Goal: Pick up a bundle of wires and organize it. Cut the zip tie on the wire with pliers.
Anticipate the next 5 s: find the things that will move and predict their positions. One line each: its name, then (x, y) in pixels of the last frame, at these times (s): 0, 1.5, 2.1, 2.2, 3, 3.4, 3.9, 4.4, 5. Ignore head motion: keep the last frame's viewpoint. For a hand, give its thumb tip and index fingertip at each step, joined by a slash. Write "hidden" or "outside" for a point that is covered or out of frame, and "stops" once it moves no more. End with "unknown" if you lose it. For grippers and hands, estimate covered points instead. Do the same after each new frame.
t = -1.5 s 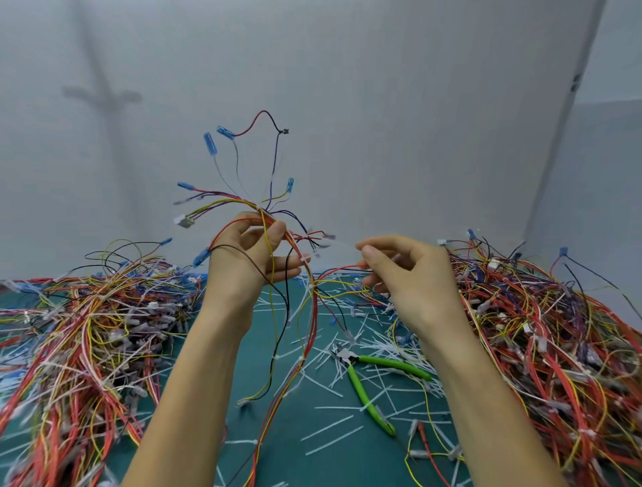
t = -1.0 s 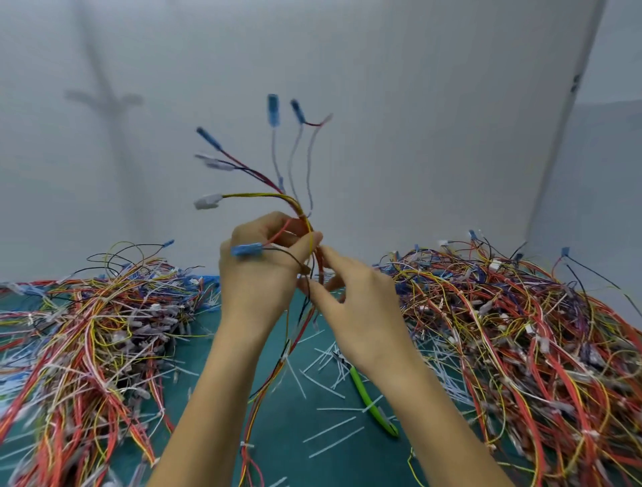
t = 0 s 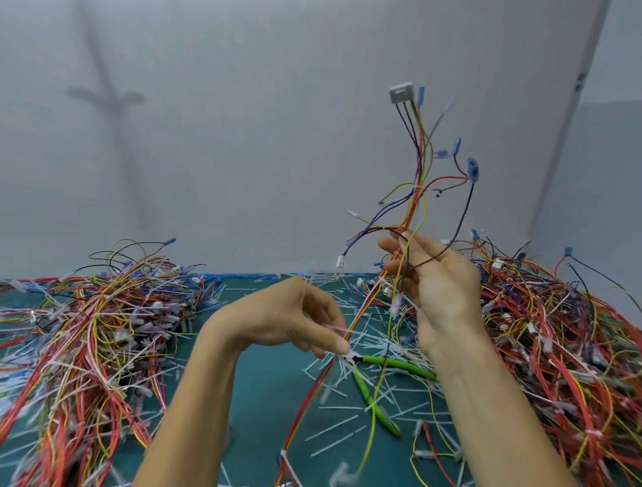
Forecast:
multicolored wire harness: (393, 259) (387, 247) (385, 256) (385, 265) (301, 275) (289, 270) (295, 271) (306, 272) (316, 273)
green-handled cutting pliers: (371, 375) (371, 375) (371, 375) (371, 375) (371, 375) (364, 370) (369, 355) (394, 261) (399, 240)
left hand: (351, 349)/(341, 337) (281, 269)/(291, 273) (269, 288)/(283, 281) (255, 295)/(280, 284) (306, 235)/(313, 252) (292, 234)/(302, 235) (302, 243)/(314, 234) (317, 233)/(329, 231) (317, 237)/(324, 229)
right hand: (402, 237)/(390, 232) (415, 227)/(406, 219) (410, 233)/(401, 225) (404, 237)/(395, 231) (349, 281)/(335, 273) (358, 371)/(375, 350) (348, 356)/(375, 343) (386, 255)/(389, 264) (384, 226)/(383, 244)

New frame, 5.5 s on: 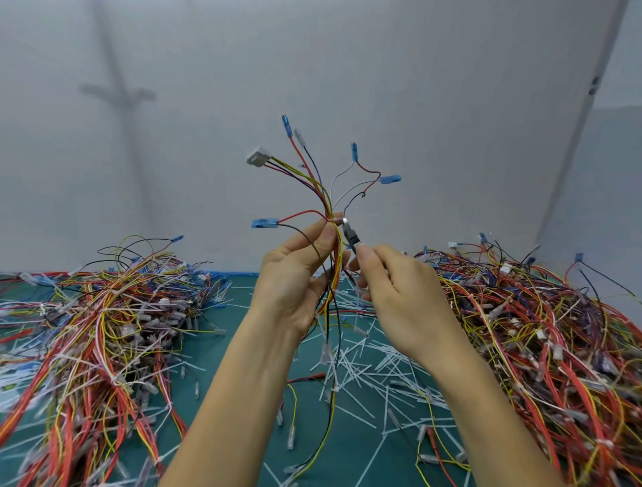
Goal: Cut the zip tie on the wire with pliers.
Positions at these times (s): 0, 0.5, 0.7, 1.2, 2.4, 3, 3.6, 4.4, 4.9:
multicolored wire harness: (334, 271) (339, 271) (339, 271) (343, 271) (317, 280) (335, 291) (326, 278) (321, 278) (332, 276)
green-handled cutting pliers: (361, 256) (360, 253) (361, 255) (367, 256) (378, 267) (390, 259) (409, 254) (356, 281) (353, 275)
left hand: (337, 231)/(347, 223) (341, 230)/(347, 221) (342, 231)/(348, 222) (344, 234)/(351, 224) (334, 233)/(324, 242) (352, 265)/(357, 270) (329, 246)/(327, 244) (322, 252)/(306, 247) (333, 246)/(321, 246)
right hand: (360, 244)/(356, 278) (360, 240)/(353, 278) (360, 242)/(359, 280) (362, 243)/(363, 286) (340, 276)/(352, 271) (358, 261)/(363, 253) (379, 231)/(392, 263) (346, 259)/(345, 304) (348, 255)/(343, 300)

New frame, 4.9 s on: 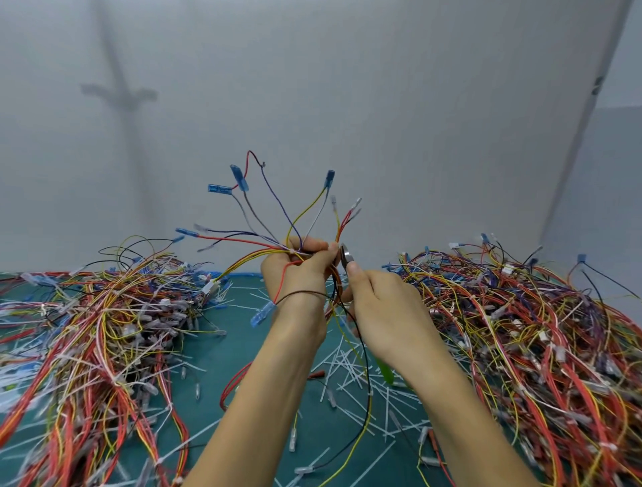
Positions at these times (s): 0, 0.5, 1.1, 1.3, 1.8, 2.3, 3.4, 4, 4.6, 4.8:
multicolored wire harness: (333, 276) (341, 279) (320, 283) (321, 282) (328, 279) (360, 284) (331, 264) (324, 258) (329, 260) (331, 259)
green-handled cutting pliers: (354, 276) (358, 276) (379, 281) (379, 278) (373, 267) (394, 263) (404, 256) (344, 270) (348, 268) (349, 267)
left hand: (334, 247)/(322, 247) (341, 250)/(329, 250) (330, 250)/(329, 243) (317, 261)/(336, 243) (333, 253)/(364, 224) (363, 277)/(367, 279) (336, 268)/(340, 259) (326, 245)/(325, 235) (334, 244)/(330, 235) (336, 246)/(333, 237)
right hand: (349, 255)/(344, 301) (359, 251)/(349, 301) (359, 239)/(351, 284) (342, 275)/(351, 282) (328, 265)/(343, 267) (356, 259)/(370, 267) (367, 241)/(384, 265) (344, 258)/(344, 301) (349, 256)/(350, 293) (350, 256)/(348, 288)

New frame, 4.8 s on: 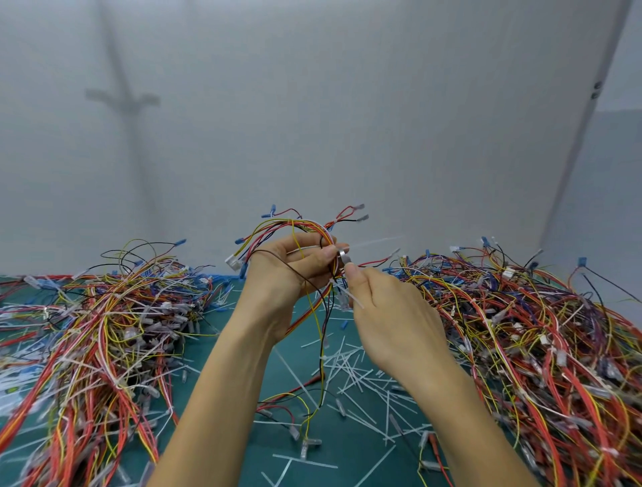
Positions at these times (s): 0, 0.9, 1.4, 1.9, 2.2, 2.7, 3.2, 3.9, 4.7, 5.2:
multicolored wire harness: (331, 263) (317, 266) (329, 264) (334, 263) (333, 262) (329, 262) (329, 262) (333, 264) (332, 263) (333, 268)
green-handled cutting pliers: (349, 271) (389, 277) (400, 265) (400, 265) (401, 264) (377, 284) (354, 270) (353, 270) (362, 263) (370, 286)
left hand: (336, 250)/(333, 241) (313, 253)/(317, 227) (330, 256)/(320, 218) (343, 260)/(328, 207) (338, 257)/(325, 208) (335, 249)/(310, 205) (335, 250)/(318, 205) (336, 254)/(325, 209) (334, 250)/(325, 214) (336, 247)/(335, 235)
right hand: (350, 260)/(348, 292) (351, 258)/(355, 281) (366, 253)/(366, 262) (363, 251)/(363, 261) (366, 256)/(371, 254) (353, 263)/(351, 304) (355, 258)/(350, 294) (353, 255)/(348, 297) (363, 246)/(353, 297) (327, 292)/(340, 295)

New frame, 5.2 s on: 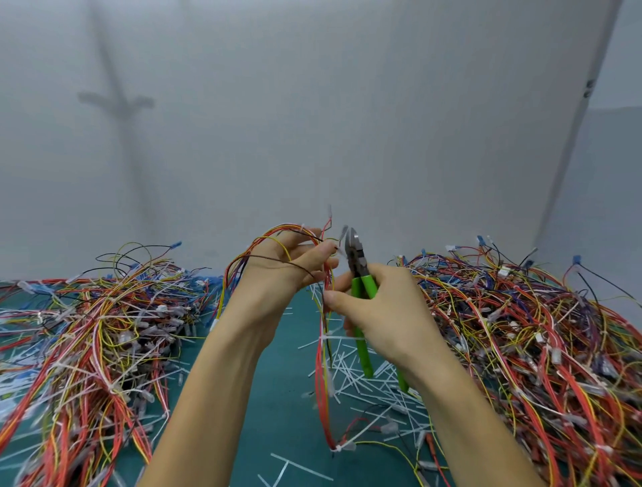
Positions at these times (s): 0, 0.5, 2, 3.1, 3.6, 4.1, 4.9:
multicolored wire harness: (327, 269) (360, 270) (285, 257) (299, 258) (299, 258) (302, 259) (309, 272)
green-handled cutting pliers: (364, 286) (403, 264) (387, 268) (344, 276) stops
left hand: (330, 248)/(329, 236) (339, 281)/(358, 268) (310, 249)/(295, 231) (332, 255)/(316, 237) (330, 256)/(314, 238) (332, 258)/(315, 241) (311, 257)/(312, 238)
right hand: (322, 293)/(335, 296) (359, 257)/(367, 262) (369, 232)/(356, 278) (341, 259)/(345, 309) (339, 259)/(350, 311) (342, 261)/(356, 316) (342, 255)/(344, 306)

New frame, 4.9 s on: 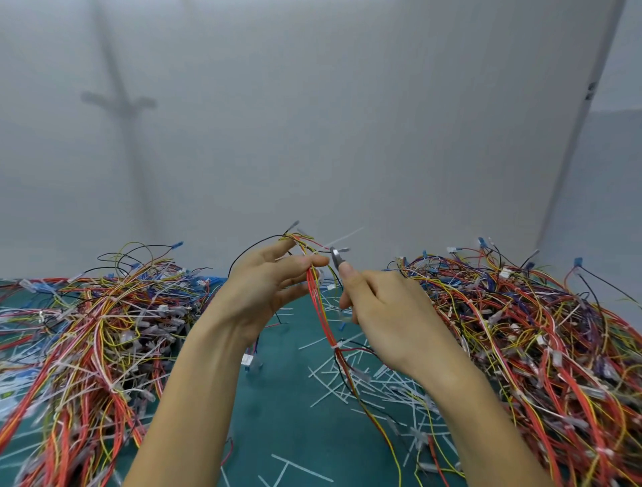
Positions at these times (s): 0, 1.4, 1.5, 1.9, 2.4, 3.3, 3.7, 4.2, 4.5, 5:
multicolored wire harness: (311, 273) (331, 264) (333, 264) (334, 264) (329, 266) (319, 269) (316, 267) (331, 272) (343, 273) (326, 263)
green-handled cutting pliers: (346, 276) (347, 278) (349, 278) (351, 278) (346, 280) (370, 288) (374, 296) (380, 283) (402, 265) (405, 268)
left hand: (313, 258)/(313, 239) (339, 268)/(320, 214) (340, 269)/(324, 216) (340, 267)/(326, 218) (319, 240)/(327, 232) (321, 240)/(319, 227) (317, 250)/(300, 223) (334, 245)/(346, 253) (348, 263)/(364, 251) (333, 260)/(331, 232)
right hand: (344, 256)/(346, 307) (343, 261)/(361, 315) (344, 262)/(364, 318) (347, 261)/(362, 322) (341, 264)/(364, 322) (321, 272)/(352, 307) (336, 317)/(346, 312) (343, 293)/(357, 293) (353, 263)/(373, 263) (379, 231)/(374, 267)

